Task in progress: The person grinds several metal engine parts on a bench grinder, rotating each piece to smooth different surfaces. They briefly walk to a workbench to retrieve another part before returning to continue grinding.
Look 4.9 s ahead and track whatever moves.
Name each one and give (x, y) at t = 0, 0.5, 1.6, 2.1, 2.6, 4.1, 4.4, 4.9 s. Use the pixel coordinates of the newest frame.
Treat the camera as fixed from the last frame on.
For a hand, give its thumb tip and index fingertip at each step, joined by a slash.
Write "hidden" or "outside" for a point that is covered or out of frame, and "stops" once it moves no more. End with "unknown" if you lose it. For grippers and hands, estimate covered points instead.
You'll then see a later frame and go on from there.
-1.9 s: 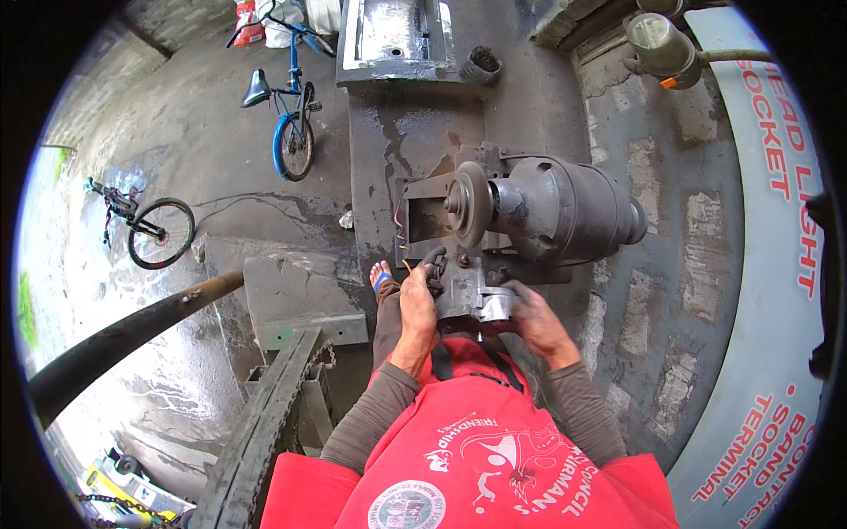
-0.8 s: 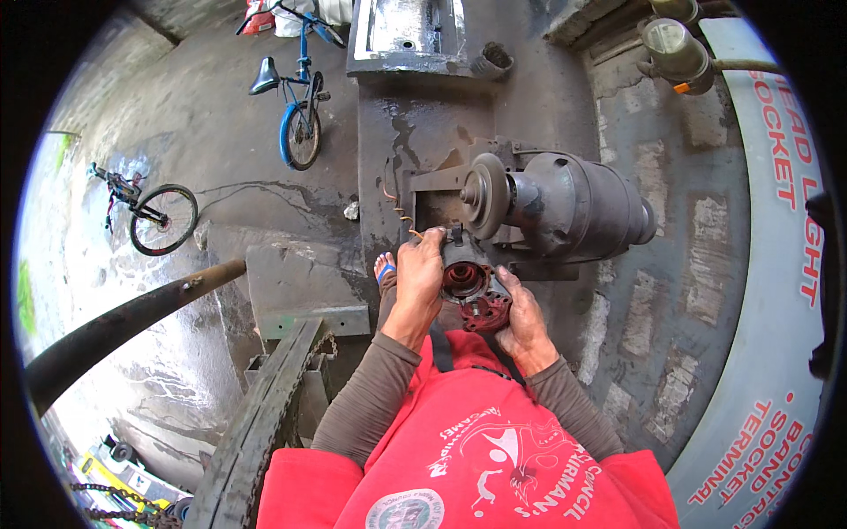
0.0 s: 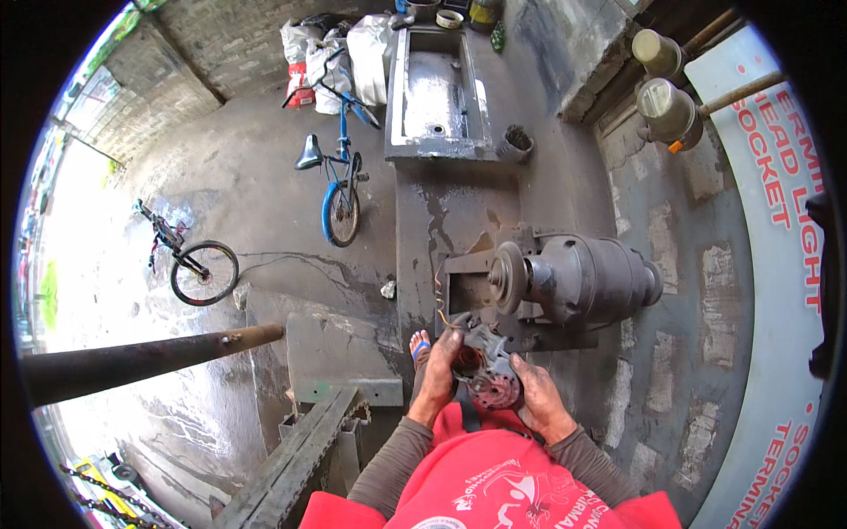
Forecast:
aluminium starter motor housing with solenoid chamber: (484, 364) (477, 363) (470, 333) (466, 326) (464, 345) (477, 351) stops
left hand: (455, 332)/(470, 319) (434, 315)/(466, 320) (463, 305)/(472, 307) (468, 337)/(478, 323) (473, 352)/(475, 336) (441, 333)/(458, 333) (446, 332)/(461, 333) (439, 334)/(456, 335)
right hand: (517, 355)/(492, 362) (503, 358)/(492, 343) (492, 342)/(492, 343) (492, 337)/(495, 343) (495, 352)/(505, 357) (508, 356)/(512, 336) (509, 333)/(512, 322) (505, 334)/(503, 328)

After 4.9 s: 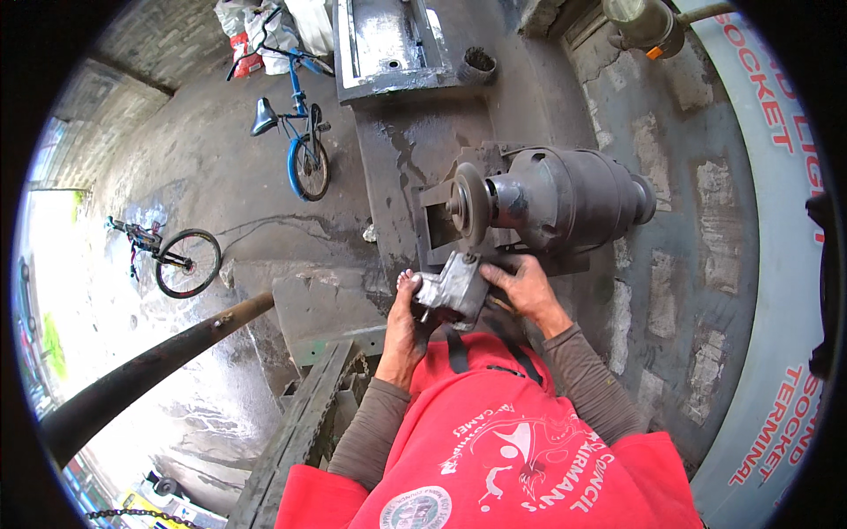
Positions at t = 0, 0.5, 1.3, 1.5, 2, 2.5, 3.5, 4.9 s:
aluminium starter motor housing with solenoid chamber: (454, 288) (447, 273) (460, 260) (458, 266) (462, 273) (473, 280) (470, 270) (464, 272)
left hand: (408, 277)/(429, 275) (397, 255)/(416, 252) (425, 230)/(429, 244) (418, 240)/(415, 250) (462, 281)/(435, 252) (464, 271)/(464, 274) (435, 237)/(455, 247) (423, 236)/(444, 246)
right hand: (480, 268)/(479, 261) (475, 277)/(470, 265) (495, 268)/(489, 265) (500, 268)/(494, 265) (508, 257)/(501, 251) (512, 278)/(506, 264) (484, 273)/(484, 253) (467, 283)/(500, 261)

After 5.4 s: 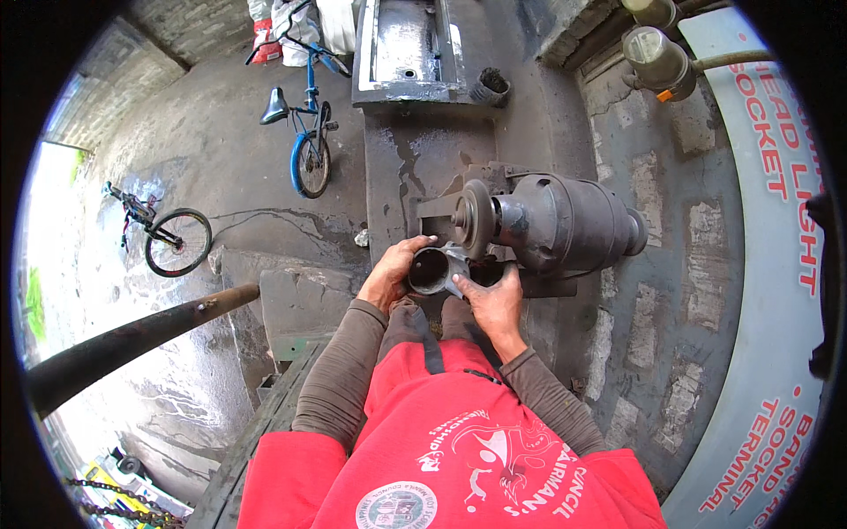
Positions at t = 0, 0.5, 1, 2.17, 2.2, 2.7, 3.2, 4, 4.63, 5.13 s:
aluminium starter motor housing with solenoid chamber: (451, 270) (461, 282) (445, 277) (452, 293) (453, 295) (464, 308) (458, 325) (461, 334) (519, 349) (590, 388)
left hand: (425, 238)/(437, 241) (455, 312)/(438, 245) (446, 305)/(420, 252) (451, 320)/(424, 265) (453, 327)/(425, 270) (444, 334)/(429, 273) (401, 325)/(420, 284) (403, 327)/(421, 289) (467, 345)/(476, 305) (573, 386)/(568, 340)
right hand: (457, 277)/(492, 266) (485, 283)/(486, 282) (480, 268)/(472, 285) (467, 321)/(484, 281) (469, 327)/(487, 282) (476, 350)/(513, 290) (476, 372)/(512, 307) (492, 376)/(510, 324) (515, 404)/(545, 338) (568, 403)/(586, 380)

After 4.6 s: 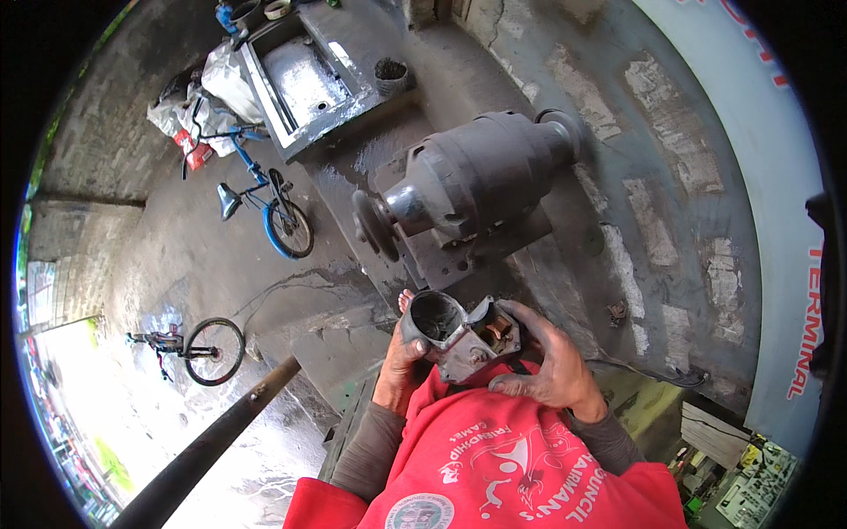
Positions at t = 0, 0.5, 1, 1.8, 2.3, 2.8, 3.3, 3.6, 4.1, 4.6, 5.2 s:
aluminium starter motor housing with solenoid chamber: (461, 335) (600, 325) (600, 291) (613, 297) hidden hidden hidden hidden hidden hidden hidden
left hand: (421, 347)/(435, 298) (578, 332)/(559, 283) (459, 228)/(455, 225) (457, 248)/(453, 214) (598, 340)/(588, 334) (636, 393)/(630, 382) (687, 408)/(686, 401) (711, 444)/(708, 441) (696, 452)/(694, 449) (694, 434)/(692, 435) (742, 457)/(740, 454)
right hand: (491, 388)/(505, 304) (587, 349)/(603, 313) (594, 297)/(601, 299) (609, 329)/(612, 333) (504, 452)/(499, 456) (527, 465)/(530, 470) (627, 510)/(623, 509) (618, 520)/(614, 518) (637, 516)/(631, 516) (689, 501)/(687, 501) (736, 463)/(735, 461)

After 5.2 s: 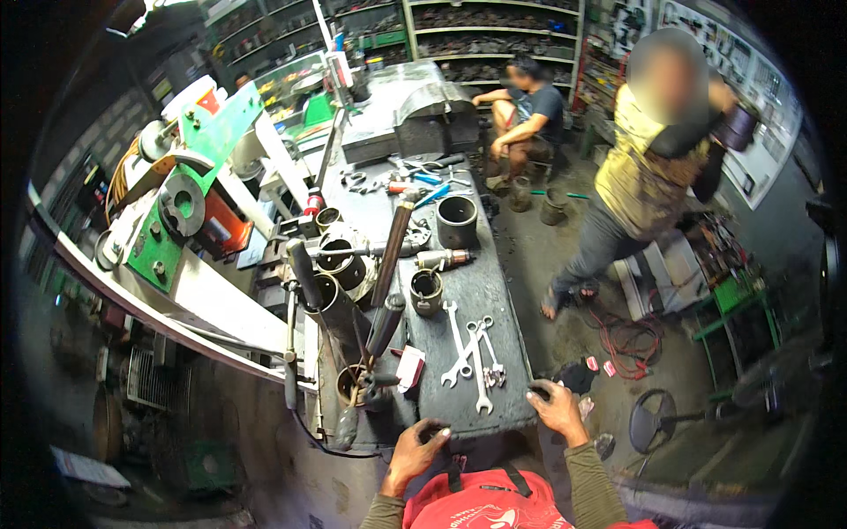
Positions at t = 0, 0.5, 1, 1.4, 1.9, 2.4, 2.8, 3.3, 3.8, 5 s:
flanged metal end bracket: (413, 238) (413, 238) (413, 238) (413, 238) (413, 238) (413, 238) (413, 238) (413, 238) (404, 261) (495, 383)
left hand: (449, 431)/(446, 428) (449, 437)/(448, 438) (429, 432)/(427, 430) (440, 414)/(438, 414) (444, 378)/(439, 380) (501, 388)/(494, 391) (488, 388)/(481, 391) (490, 366)/(485, 372) (488, 354)/(479, 360) (483, 404)/(475, 395)
right hand: (530, 396)/(535, 386) (510, 300)/(508, 292) (516, 313)/(514, 306) (537, 316)/(537, 310) (534, 277)/(532, 277) (478, 196)/(477, 195) (464, 212)/(460, 204) (440, 204)/(435, 198) (388, 266)/(385, 252) (423, 206)/(418, 193)

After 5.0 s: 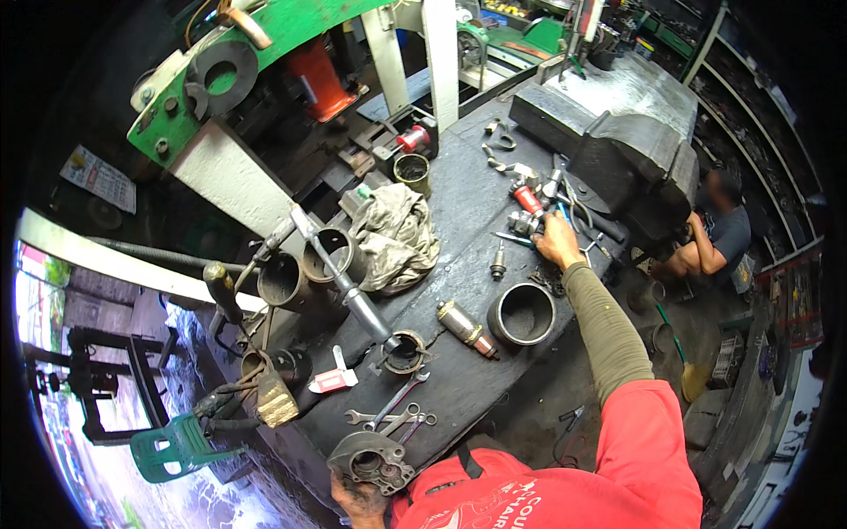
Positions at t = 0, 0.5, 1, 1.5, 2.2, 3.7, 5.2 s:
flanged metal end bracket: (371, 463) (368, 466) (373, 461) (395, 440) (370, 469) (203, 488) (115, 344)
starter drive pinion gear: (524, 224) (527, 221) (535, 222) (396, 454) (369, 485) (198, 499) (110, 348)
small dark cylindrical motor casing: (404, 353) (404, 353) (404, 353) (404, 353) (400, 352) (219, 428) (124, 298)
left hand: (335, 469)/(350, 450) (329, 473)/(343, 452) (348, 466)/(356, 451) (369, 444)/(396, 423) (345, 478)/(355, 459) (198, 503)/(203, 488) (109, 356)/(113, 348)
right hand: (535, 239)/(546, 220) (535, 238)/(552, 227) (558, 215)/(562, 221) (421, 458)/(432, 441) (417, 368)/(398, 322) (220, 420)/(224, 421) (122, 296)/(128, 290)

